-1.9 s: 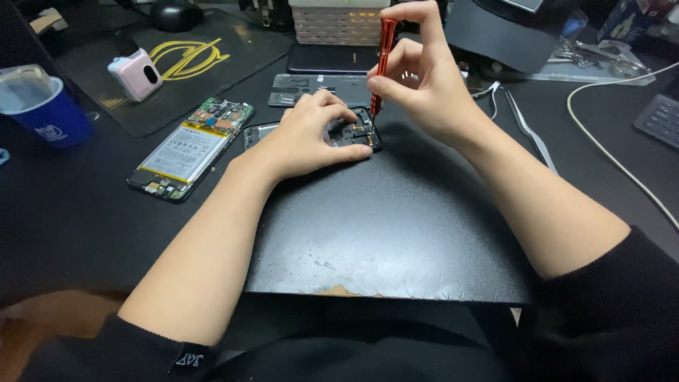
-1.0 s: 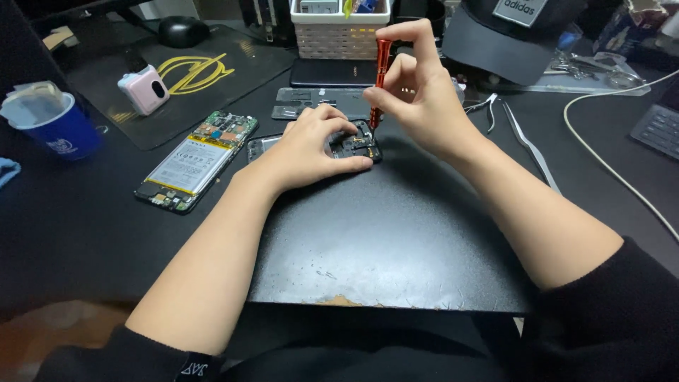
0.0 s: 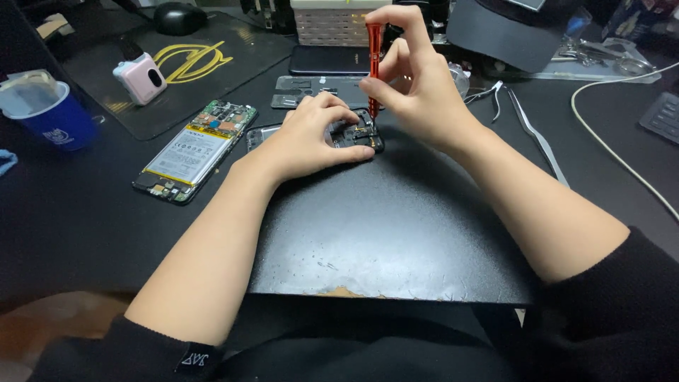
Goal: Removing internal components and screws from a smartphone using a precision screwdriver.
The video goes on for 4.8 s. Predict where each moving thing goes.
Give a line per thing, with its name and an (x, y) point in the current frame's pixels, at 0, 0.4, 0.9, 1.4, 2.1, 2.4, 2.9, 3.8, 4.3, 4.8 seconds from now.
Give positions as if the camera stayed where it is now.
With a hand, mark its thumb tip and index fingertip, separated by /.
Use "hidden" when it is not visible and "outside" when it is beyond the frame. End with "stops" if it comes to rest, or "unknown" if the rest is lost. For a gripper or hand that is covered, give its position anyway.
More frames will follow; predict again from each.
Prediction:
right hand: (364, 85)/(369, 22) (379, 77)/(371, 20) (372, 80)/(374, 24) (370, 83)/(375, 25) (373, 82)/(377, 25) (387, 81)/(380, 22) (368, 87)/(372, 21) (363, 92)/(372, 23) (369, 87)/(379, 22) (384, 82)/(384, 18)

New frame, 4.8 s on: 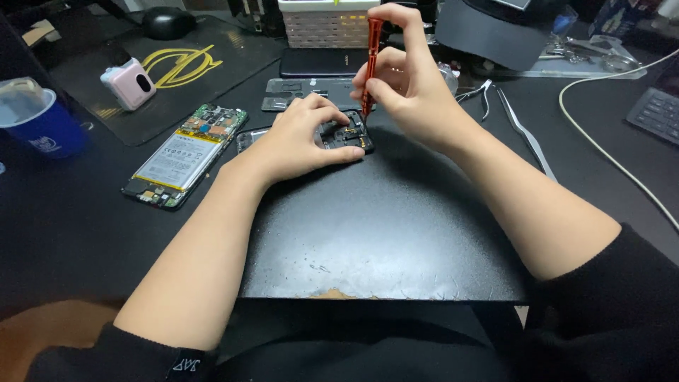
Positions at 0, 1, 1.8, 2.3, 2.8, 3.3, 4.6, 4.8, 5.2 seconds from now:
red precision screwdriver: (371, 66) (392, 47) (407, 39) stops
small metal camera bracket: hidden hidden hidden (359, 131) (334, 92) (332, 104) hidden hidden hidden
left hand: (360, 157)/(350, 128) (357, 150)/(346, 130) (329, 132)/(339, 131) (341, 126)/(337, 126) (326, 92)/(328, 97) (324, 93)/(326, 100) (352, 117)/(351, 121) (354, 120)/(351, 122) (354, 127)/(352, 128)
right hand: (373, 84)/(370, 21) (388, 55)/outside (405, 38)/(421, 14) (407, 35)/(405, 32) (407, 35)/(417, 20) (407, 37)/(424, 13) (404, 35)/(417, 21) (404, 38)/(423, 7) (403, 39)/(423, 13)

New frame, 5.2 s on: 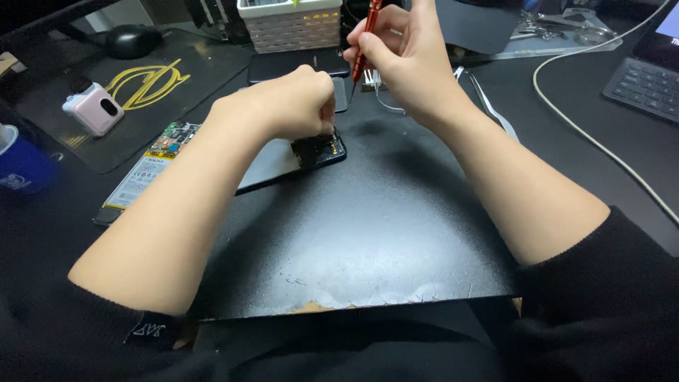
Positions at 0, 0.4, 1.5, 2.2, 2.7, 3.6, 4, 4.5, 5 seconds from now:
black phone midframe: (278, 157) (278, 157) (278, 157) (278, 157) (283, 149) (193, 173) (247, 171) (155, 174) (175, 163)
phone body with exposed circuit board: (152, 172) (152, 172) (152, 172) (152, 172) (152, 172) (167, 178) (244, 184) stops
small metal bracket: hidden (334, 134) (312, 96) (287, 97) stops
left hand: (325, 130)/(325, 130) (324, 123)/(323, 123) (310, 80)/(297, 94) (290, 109)/(272, 93) (292, 178)/(273, 124) (215, 193)/(180, 175) (271, 181)/(230, 162) (184, 172)/(147, 173) (213, 154)/(168, 163)
right hand: (363, 35)/(380, 5) (364, 37)/(375, 10) (368, 30)/(371, 25) (368, 29)/(376, 11) (363, 39)/(372, 19) (364, 40)/outside (363, 39)/outside (364, 39)/outside (364, 39)/outside

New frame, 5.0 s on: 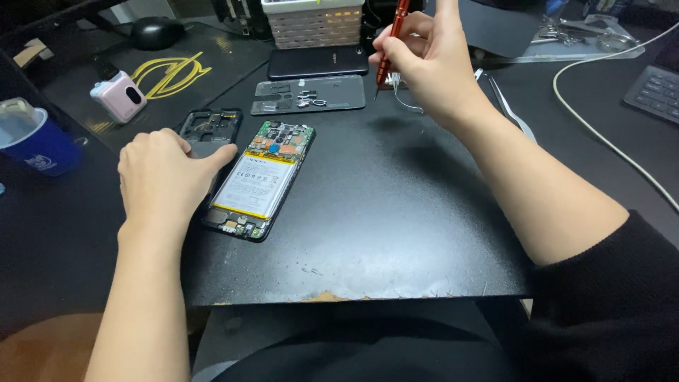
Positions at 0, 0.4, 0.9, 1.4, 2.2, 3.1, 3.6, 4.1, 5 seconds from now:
red precision screwdriver: (393, 37) (393, 39) (395, 36) (388, 41) (390, 66) (377, 77) (369, 95) (369, 105) (372, 100)
phone body with exposed circuit board: (260, 179) (261, 179) (321, 164) (343, 141) (344, 141) (343, 140) (346, 145) stops
silver battery with yellow edges: (255, 185) (261, 183) (317, 164) (330, 140) (330, 141) (329, 140) (331, 143) stops
small blue fingerprint sensor: (275, 147) (275, 147) (341, 146) (365, 135) (367, 134) (368, 132) (371, 138) stops
left hand: (233, 147)/(188, 154) (303, 164)/(236, 139) (351, 173)/(335, 142) (355, 169)/(341, 107) (341, 168)/(325, 122) (343, 165)/(326, 118) (342, 171)/(332, 122) stops
right hand: (388, 39)/outside (386, 40)/outside (386, 38)/outside (383, 37)/(399, 17) (382, 59)/(399, 28) (366, 68)/(383, 40) (358, 97)/(366, 48) (360, 103)/(368, 66) (362, 99)/(370, 68)

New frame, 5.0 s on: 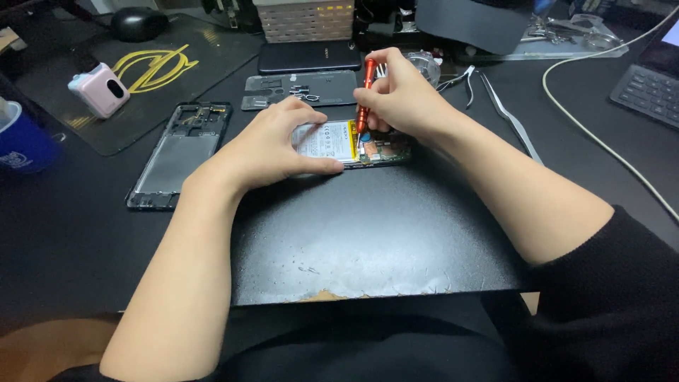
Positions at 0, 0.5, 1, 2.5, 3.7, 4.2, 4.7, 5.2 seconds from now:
red precision screwdriver: (366, 97) (367, 94) (364, 77) (401, 79) (402, 67) (400, 67) (397, 69) (402, 54)
silver battery with yellow edges: (325, 142) (326, 142) (324, 139) (318, 130) (193, 111) (191, 119) (192, 117) (189, 111)
left hand: (339, 170)/(326, 119) (340, 170)/(327, 119) (340, 168)/(325, 123) (333, 149)/(320, 106) (182, 119)/(181, 120) (180, 138)/(195, 137) (221, 159)/(174, 99) (341, 165)/(318, 104)
right hand: (356, 95)/(364, 63) (355, 94)/(362, 61) (355, 77)/(368, 32) (400, 70)/(418, 43) (407, 55)/(428, 30) (407, 56)/(426, 32) (400, 56)/(421, 34) (409, 43)/(433, 19)

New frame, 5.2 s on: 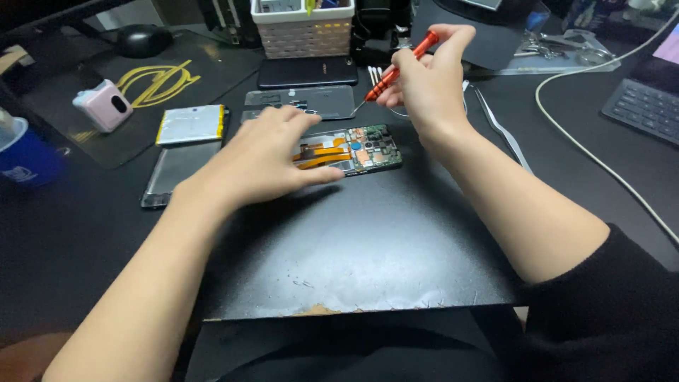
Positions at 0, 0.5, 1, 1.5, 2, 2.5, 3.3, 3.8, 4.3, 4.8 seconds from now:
red precision screwdriver: (397, 70) (382, 65) (378, 69) (384, 50) (372, 112) (370, 114) (370, 113) (369, 115) (373, 112) (366, 107)
phone body with exposed circuit board: (334, 153) (329, 152) (328, 153) (331, 152) (329, 153) (331, 157) (332, 158) (331, 159) (331, 161) (331, 169)
small blue fingerprint sensor: (356, 145) (356, 145) (356, 145) (356, 145) (356, 145) (356, 145) (356, 145) (356, 145) (357, 149) (338, 123)
left hand: (337, 177)/(315, 118) (334, 178)/(322, 123) (332, 172)/(319, 135) (355, 139)/(346, 127) (363, 177)/(329, 132) (366, 182)/(335, 138) (366, 183)/(335, 138) (368, 184)/(336, 140) (367, 188)/(335, 140) (357, 154)/(339, 132)
right hand: (403, 60)/(426, 37) (374, 66)/(402, 25) (367, 69)/(389, 26) (376, 64)/(384, 37) (352, 125)/(347, 124) (355, 133)/(349, 130) (351, 138)/(354, 133) (350, 137)/(356, 133) (357, 129)/(366, 136) (340, 123)/(368, 130)

